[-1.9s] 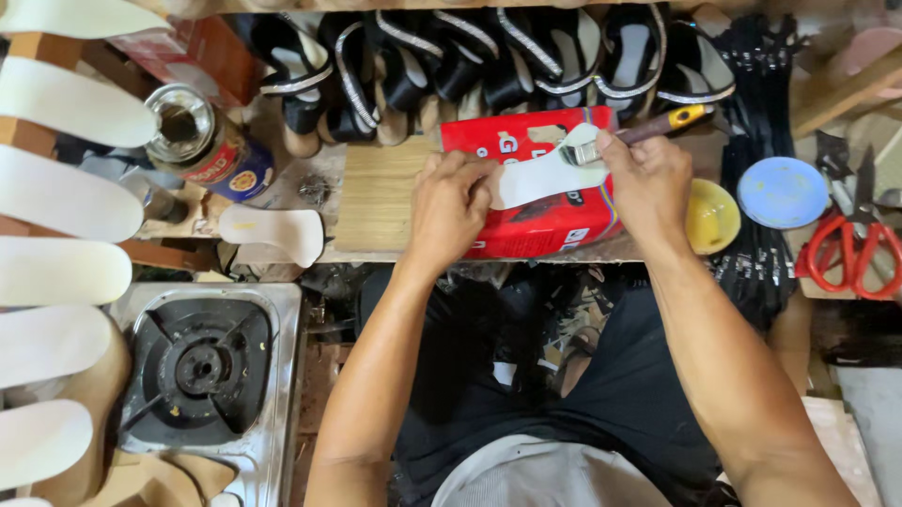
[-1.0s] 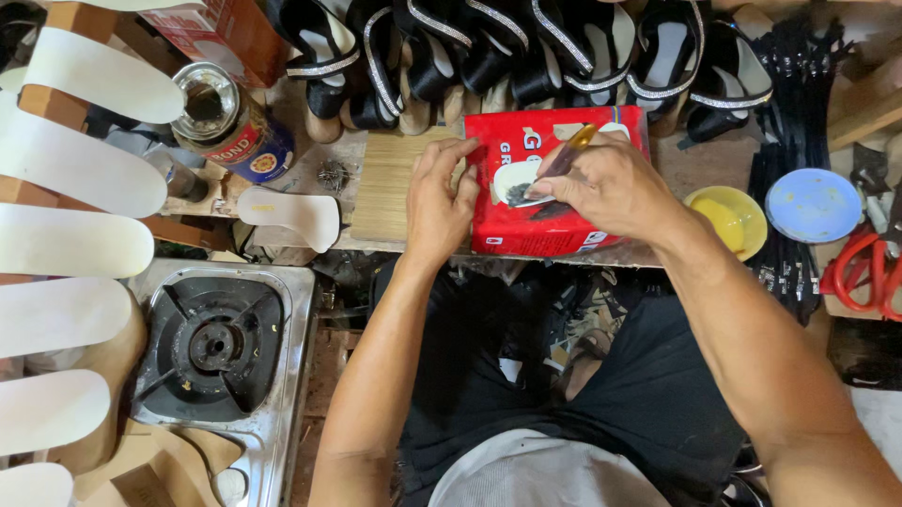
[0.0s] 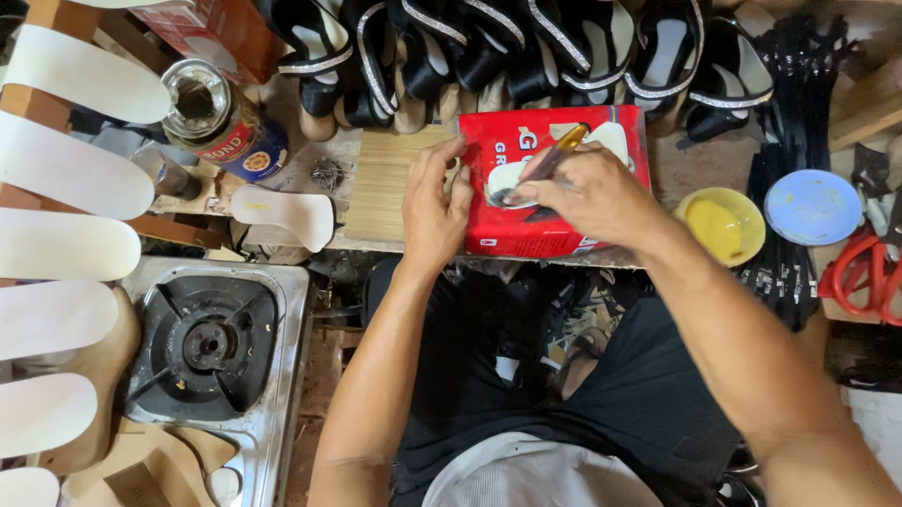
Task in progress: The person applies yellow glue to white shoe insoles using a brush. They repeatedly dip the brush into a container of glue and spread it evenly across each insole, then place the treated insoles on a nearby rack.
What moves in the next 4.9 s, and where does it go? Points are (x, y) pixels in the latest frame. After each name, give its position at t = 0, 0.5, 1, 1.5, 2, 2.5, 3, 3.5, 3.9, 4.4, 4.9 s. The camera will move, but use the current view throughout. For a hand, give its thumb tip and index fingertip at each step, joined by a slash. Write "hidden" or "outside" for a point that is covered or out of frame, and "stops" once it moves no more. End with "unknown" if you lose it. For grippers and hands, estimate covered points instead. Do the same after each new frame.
glue brush with purple and yellow handle: (544, 165) (622, 146) (762, 141) (764, 221) (770, 248) (661, 156) (562, 180) (634, 156) (676, 130) (747, 135) (726, 167)
white shoe insole: (538, 169) (538, 169) (538, 169) (538, 169) (538, 169) (538, 169) (538, 169) (538, 169) (538, 169) (568, 167) (597, 160)
left hand: (462, 172)/(462, 140) (462, 172)/(460, 140) (463, 169)/(461, 142) (459, 168)/(456, 144) (457, 167)/(457, 142) (457, 169)/(457, 144) (457, 170)/(455, 142) (457, 169)/(462, 137) (503, 173)/(505, 147) (513, 185)/(511, 146) (556, 187)/(555, 171)
right hand: (522, 189)/(523, 192) (607, 166)/(623, 161) (713, 153)/(713, 148) (741, 219)/(751, 218) (739, 261)/(745, 253) (629, 157)/(633, 156) (536, 190)/(540, 184) (613, 173)/(634, 172) (645, 137)/(657, 134) (709, 136)/(707, 135) (689, 168)/(691, 164)

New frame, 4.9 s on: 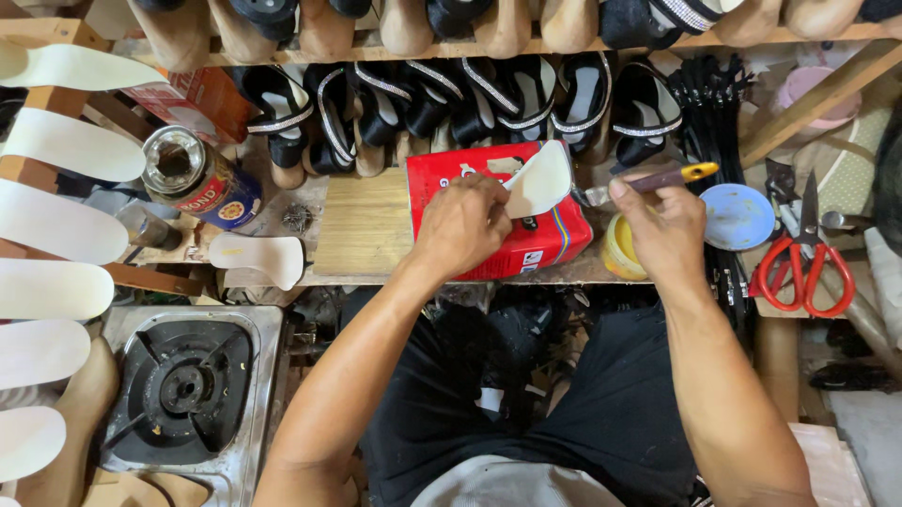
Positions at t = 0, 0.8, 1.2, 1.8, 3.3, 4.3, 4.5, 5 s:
glue brush with purple and yellow handle: (648, 183) (555, 198) (561, 186) (577, 185) (668, 244) (564, 280) (495, 319) (469, 401)
white shoe insole: (533, 186) (523, 189) (520, 186) (531, 182) (585, 268) (475, 275) (481, 265) (458, 335)
left hand: (502, 212)/(500, 198) (502, 196)/(503, 191) (509, 216)/(507, 173) (503, 206)/(512, 169) (502, 228)/(514, 202) (399, 273)/(408, 259) (428, 270)/(432, 241) (458, 308)/(447, 249)
right hand: (617, 186)/(620, 183) (516, 220)/(542, 171) (528, 213)/(548, 162) (541, 207)/(566, 158) (621, 267)/(645, 222) (544, 291)/(527, 286) (508, 351)/(474, 348) (480, 408)/(454, 417)

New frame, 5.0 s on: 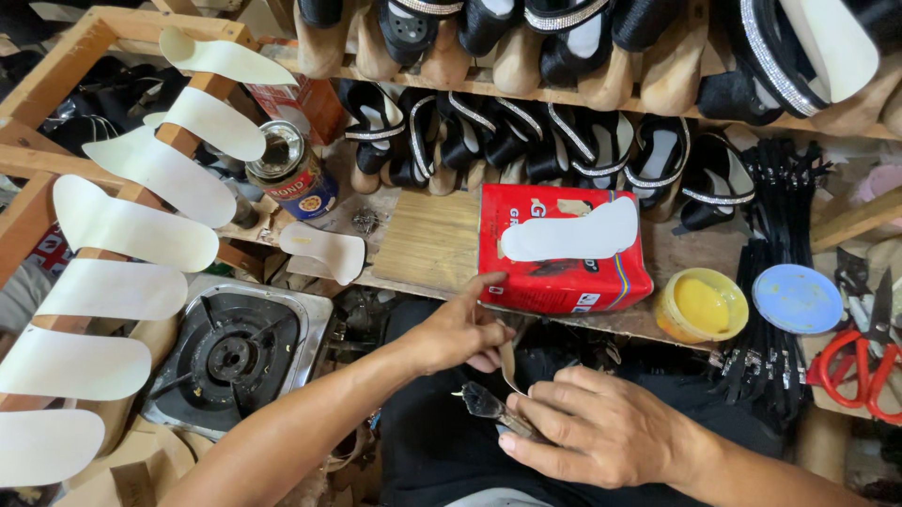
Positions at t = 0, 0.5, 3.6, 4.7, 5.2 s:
glue brush with purple and yellow handle: (519, 422) (611, 359) (595, 409) (662, 299) (601, 253)
white shoe insole: (509, 359) (536, 338) hidden hidden hidden
left hand: (506, 335)/(502, 277) (445, 305)/(454, 292) (409, 93)/(404, 67) (520, 247)/(519, 225) (524, 238)/(524, 224)
right hand: (526, 432)/(504, 434) (578, 370)/(576, 377) (583, 407)/(582, 380) (640, 297)/(650, 274) (597, 272)/(599, 229)

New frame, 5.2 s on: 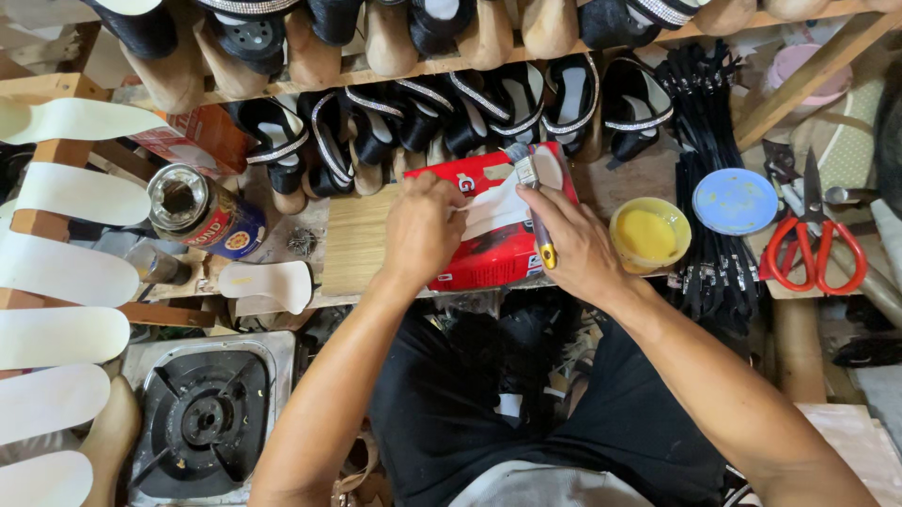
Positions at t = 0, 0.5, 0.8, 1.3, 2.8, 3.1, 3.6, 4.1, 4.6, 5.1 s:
glue brush with purple and yellow handle: (536, 211) (562, 200) (562, 200) (624, 185) (581, 152) (603, 164) (692, 212) (709, 232) (591, 131) (595, 155)
white shoe insole: (496, 203) (494, 196) (503, 185) (510, 183) (501, 206) stops
left hand: (460, 216)/(455, 202) (446, 223)/(439, 192) (478, 208)/(476, 172) (476, 207)/(485, 169) (441, 230)/(447, 198) (440, 227)/(446, 199) (448, 230)/(448, 202) stops
right hand: (537, 230)/(526, 188) (554, 216)/(550, 179) (550, 214)/(551, 178) (609, 202)/(612, 167) (567, 180)/(569, 119) (589, 172)/(593, 138) (665, 212)/(675, 211) (697, 219)/(690, 232) (554, 129)/(560, 124) (567, 168)/(574, 168)

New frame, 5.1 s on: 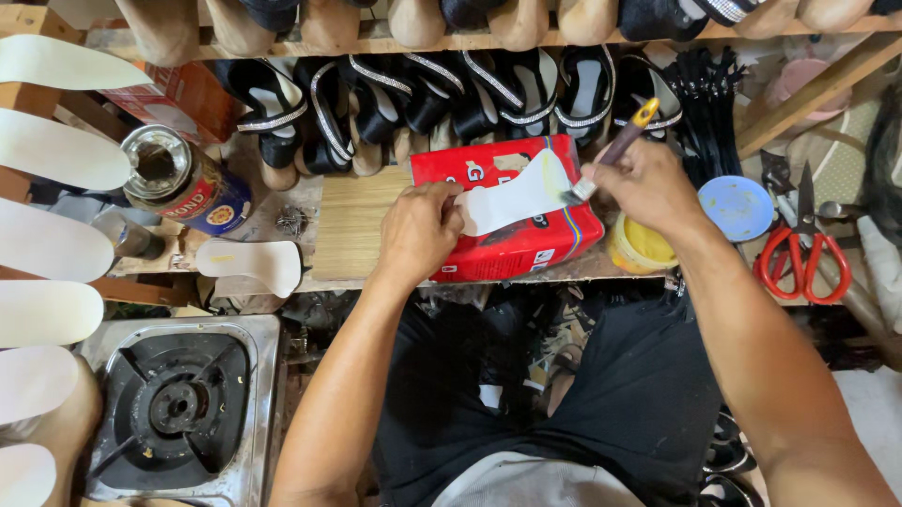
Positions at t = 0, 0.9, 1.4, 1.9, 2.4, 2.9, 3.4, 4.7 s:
glue brush with purple and yellow handle: (613, 151) (598, 149) (564, 175) (714, 216) (716, 235) (598, 142) (547, 184) (485, 189)
left hand: (454, 213)/(456, 191) (453, 213)/(457, 192) (452, 215)/(455, 191) (455, 214)/(455, 195) (456, 213)/(456, 195) (458, 211)/(456, 192) (458, 214)/(456, 193) (426, 196)/(427, 167)
right hand: (583, 162)/(590, 162) (578, 168)/(584, 166) (549, 189)/(554, 187) (683, 214)/(694, 213) (700, 229)/(693, 231) (564, 132)/(564, 135) (531, 199)/(539, 194) (476, 209)/(482, 203)

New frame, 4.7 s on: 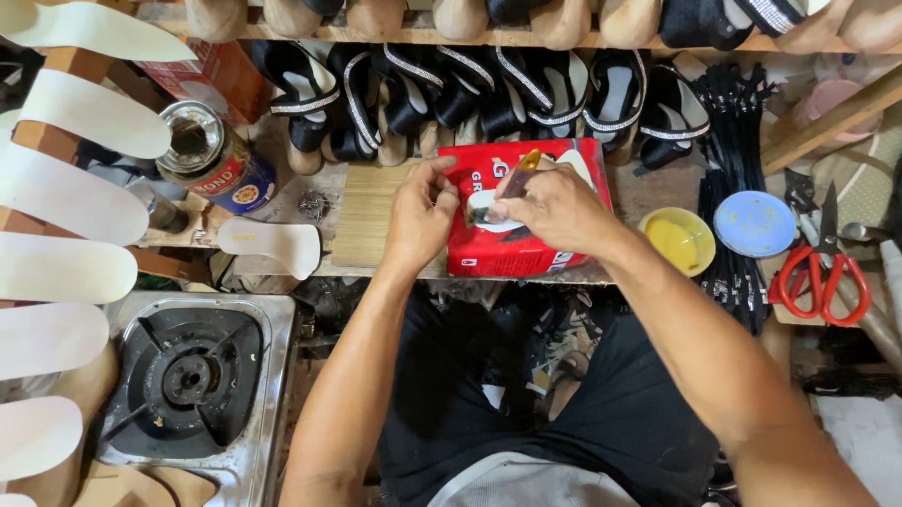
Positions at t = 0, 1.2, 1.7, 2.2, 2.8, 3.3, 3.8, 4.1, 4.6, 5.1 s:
glue brush with purple and yellow handle: (510, 187) (552, 190) (634, 181) (662, 199) (652, 217) (644, 233) (658, 252) (660, 253) (740, 237) (753, 237)
white shoe insole: (505, 201) (505, 201) (505, 201) (556, 195) (536, 159) outside outside outside stops
left hand: (450, 191)/(453, 162) (455, 184)/(456, 170) (482, 210)/(476, 187) (492, 219)/(479, 188) (507, 169)/(498, 115) outside unknown
right hand: (500, 206)/(505, 201) (543, 209)/(551, 203) (615, 196)/(629, 191) (633, 202)/(639, 200) (622, 219)/(625, 214) (618, 237)/(623, 227) (630, 257)/(636, 245) (632, 257)/(640, 245) (708, 236)/(723, 230) (717, 240)/(732, 237)

